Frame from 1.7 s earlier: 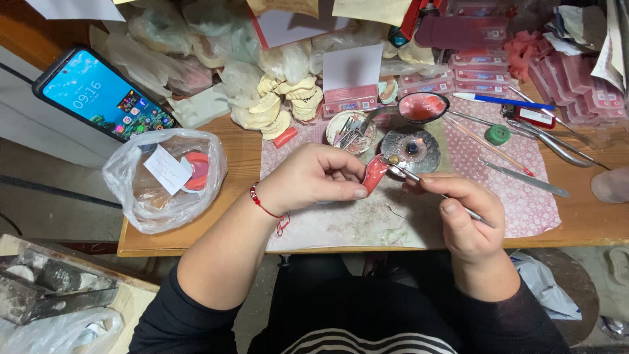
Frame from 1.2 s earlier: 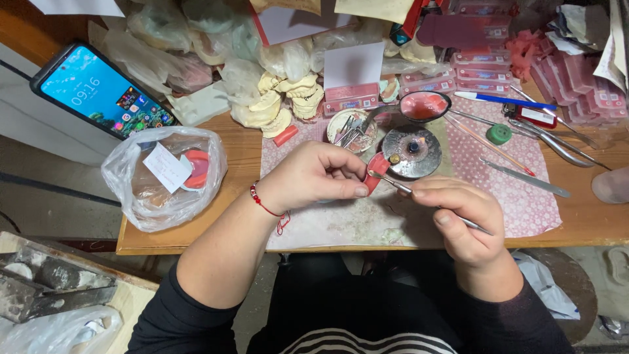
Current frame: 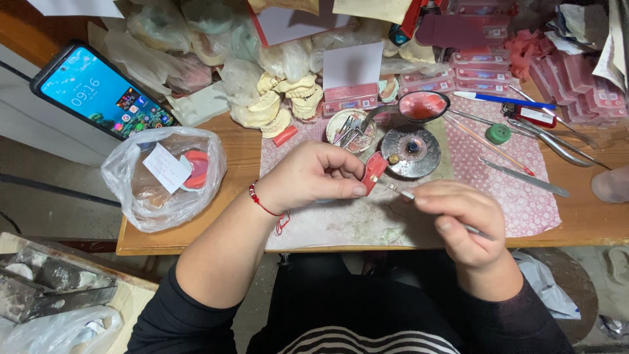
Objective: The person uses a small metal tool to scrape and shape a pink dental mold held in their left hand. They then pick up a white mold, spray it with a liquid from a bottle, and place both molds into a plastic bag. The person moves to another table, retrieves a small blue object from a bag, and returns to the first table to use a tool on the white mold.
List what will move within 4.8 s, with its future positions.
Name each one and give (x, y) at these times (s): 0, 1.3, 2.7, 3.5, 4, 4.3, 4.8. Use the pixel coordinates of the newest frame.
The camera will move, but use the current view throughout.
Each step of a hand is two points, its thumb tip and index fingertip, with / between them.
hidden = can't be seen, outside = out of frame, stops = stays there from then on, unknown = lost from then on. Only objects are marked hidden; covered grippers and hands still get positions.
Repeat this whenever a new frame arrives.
pink wax dental mold: (374, 172) (374, 175) (372, 171) (363, 160) (361, 158) (361, 167) (341, 172)
metal wax spatula: (432, 208) (442, 200) (497, 160) (524, 163) (499, 171) (480, 175) (480, 175)
flat metal scalpel: (527, 178) (527, 178) (527, 178) (527, 178) (516, 177) (512, 177) (516, 185)
left hand: (363, 195)/(366, 181) (364, 197)/(368, 183) (361, 199)/(367, 179) (358, 186)/(360, 166) (361, 180)/(358, 168) (359, 181)/(361, 174) (348, 187)/(347, 182)
right hand: (441, 223)/(420, 204) (442, 212)/(423, 190) (483, 159)/(480, 148) (498, 224)/(491, 143) (488, 172)/(485, 164) (532, 188)/(523, 174) (530, 203)/(523, 187)

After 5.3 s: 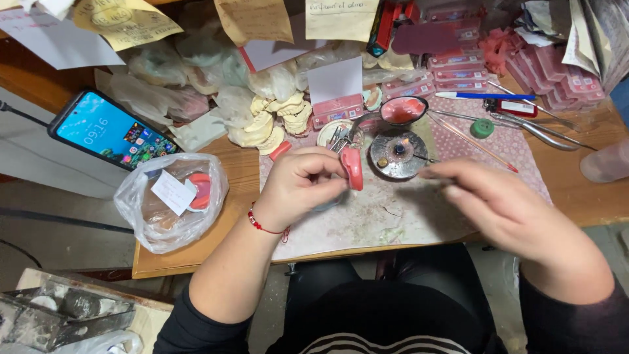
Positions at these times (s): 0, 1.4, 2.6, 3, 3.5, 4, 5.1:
pink wax dental mold: (352, 169) (360, 180) (359, 175) (357, 173) (357, 170) (357, 167) (335, 141)
flat metal scalpel: (442, 178) (375, 180) (374, 180) (373, 179) (372, 178) hidden hidden
left hand: (346, 183)/(344, 181) (350, 189)/(346, 186) (352, 192)/(349, 192) (351, 189)/(348, 190) (350, 188)/(349, 188) (352, 185)/(350, 184) (334, 160)/(332, 158)
right hand: (451, 193)/(428, 173) (359, 208)/(407, 190) (355, 202)/(403, 188) (355, 200)/(404, 188) (361, 192)/(398, 182) (361, 187)/(400, 185) (449, 97)/(477, 108)

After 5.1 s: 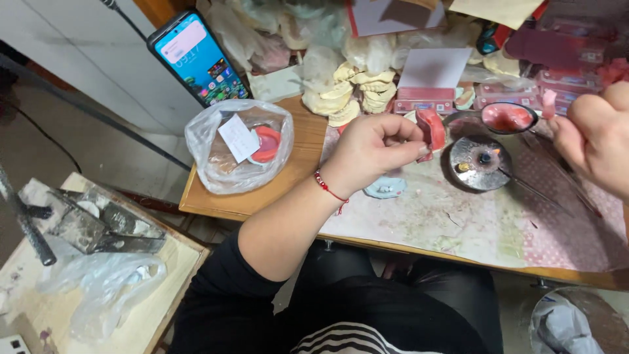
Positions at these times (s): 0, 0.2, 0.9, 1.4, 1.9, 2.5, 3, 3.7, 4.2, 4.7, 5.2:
pink wax dental mold: (431, 130) (431, 126) (428, 127) (450, 163) (451, 180) (467, 181) (463, 180) (462, 174) (454, 157) (451, 154) (447, 158)
flat metal scalpel: hidden hidden (548, 121) (570, 139) (564, 190) (492, 176) (484, 172) (478, 184) (565, 127) (565, 157) (566, 180)
left hand: (424, 149)/(422, 146) (424, 146)/(421, 140) (421, 143)/(419, 142) (439, 171)/(444, 168) (438, 190)/(455, 188) (449, 184)/(447, 185) (443, 185)/(444, 183) (442, 183)/(439, 180) (435, 168)/(438, 165) (436, 165)/(439, 160) (438, 172)/(442, 167)
right hand: (559, 117)/(590, 137) (540, 110)/(581, 114) (526, 108)/(597, 97) (566, 164)/(565, 140) (538, 210)/(533, 193) (443, 205)/(494, 196) (438, 206)/(498, 194) (441, 200)/(491, 197) (519, 137)/(589, 150) (609, 94)/(628, 119) (565, 191)/(559, 186)

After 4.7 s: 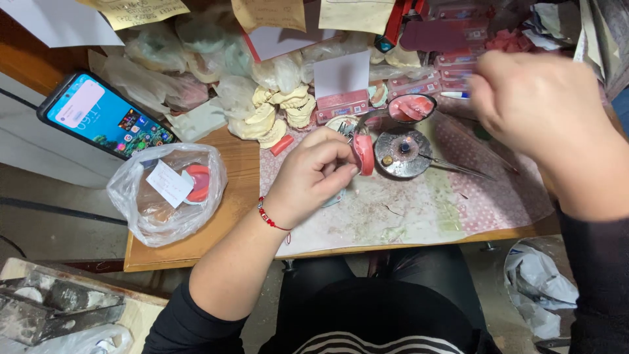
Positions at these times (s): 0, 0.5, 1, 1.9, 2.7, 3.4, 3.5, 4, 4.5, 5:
pink wax dental mold: (364, 154) (359, 159) (355, 164) (372, 169) stops
metal wax spatula: (456, 166) (456, 166) (491, 163) (471, 148) (473, 118) (433, 150) (426, 154) (435, 148) (466, 141) (480, 141)
flat metal scalpel: (456, 136) (469, 153) (453, 138) stops
left hand: (354, 168)/(355, 163) (353, 175)/(359, 168) (349, 179)/(357, 174) (363, 180)/(360, 182) (360, 181)/(359, 182) (360, 181)/(358, 182) (359, 182)/(360, 181) (359, 182)/(361, 181) (360, 180)/(359, 180) (362, 177)/(363, 178)
right hand: (482, 71)/(503, 88) (481, 159)/(474, 156) (480, 171)/(468, 158) (470, 156)/(454, 155) (478, 128)/(466, 124) (462, 167)/(446, 162) (455, 173)/(441, 167) (474, 160)/(452, 155) (468, 148)/(457, 147) (469, 150)/(460, 148)

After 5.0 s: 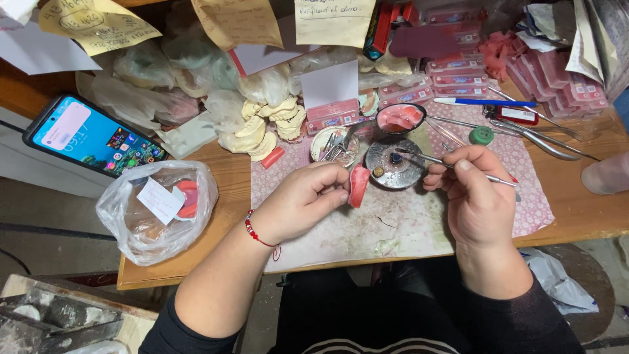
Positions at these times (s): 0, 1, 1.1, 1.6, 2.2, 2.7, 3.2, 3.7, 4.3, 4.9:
metal wax spatula: (455, 167) (455, 169) (454, 169) (455, 170) (457, 172) (425, 196) (460, 148) (424, 192) (429, 194) (425, 204)
right hand: (459, 163)/(450, 160) (457, 166)/(450, 162) (458, 166)/(451, 161) (457, 166)/(452, 163) (460, 171)/(452, 164) (429, 201)/(411, 191) (458, 142)/(450, 139) (435, 197)/(420, 186) (434, 198)/(417, 187) (431, 214)/(416, 202)

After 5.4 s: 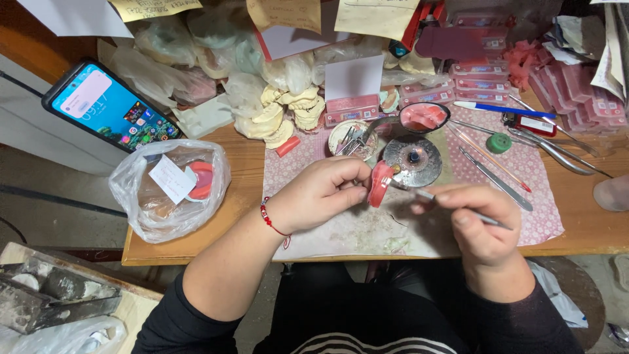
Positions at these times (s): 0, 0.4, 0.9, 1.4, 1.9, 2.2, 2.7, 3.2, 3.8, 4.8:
metal wax spatula: (447, 204) (454, 197) (450, 206) (476, 152) (438, 196) (442, 197) (452, 197) (458, 187) (476, 172) (474, 171)
right hand: (456, 218)/(441, 204) (460, 208)/(447, 190) (457, 223)/(442, 201) (474, 147)/(464, 140) (444, 207)/(429, 195) (444, 206)/(430, 194) (451, 206)/(439, 189) (462, 194)/(452, 177) (471, 165)/(463, 162) (472, 164)/(463, 160)

